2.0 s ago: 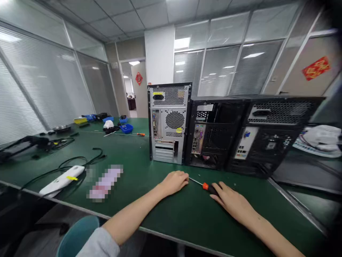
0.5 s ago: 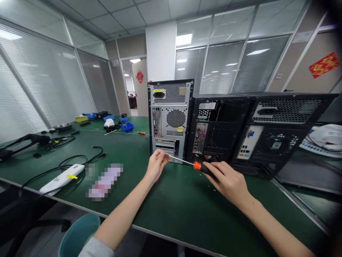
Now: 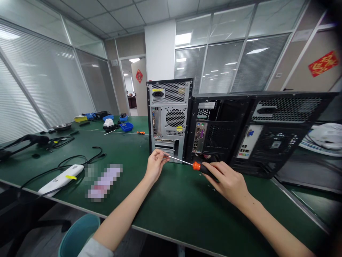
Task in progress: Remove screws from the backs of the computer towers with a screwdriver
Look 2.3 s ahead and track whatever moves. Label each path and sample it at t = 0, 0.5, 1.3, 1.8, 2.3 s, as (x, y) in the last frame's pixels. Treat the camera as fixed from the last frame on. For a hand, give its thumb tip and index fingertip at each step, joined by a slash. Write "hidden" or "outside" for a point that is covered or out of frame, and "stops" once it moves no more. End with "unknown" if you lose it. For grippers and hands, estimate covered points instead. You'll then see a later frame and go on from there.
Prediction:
screwdriver with orange and black handle: (196, 166) (196, 166) (193, 167) (191, 159) (187, 152)
left hand: (164, 152)/(163, 156) (164, 153)/(164, 155) (163, 150)/(162, 154) (149, 123)/(148, 118) (149, 110)/(148, 104)
right hand: (207, 174)/(203, 164) (207, 173)/(204, 163) (205, 173)/(201, 168) (197, 168)/(199, 163) (191, 161)/(194, 157)

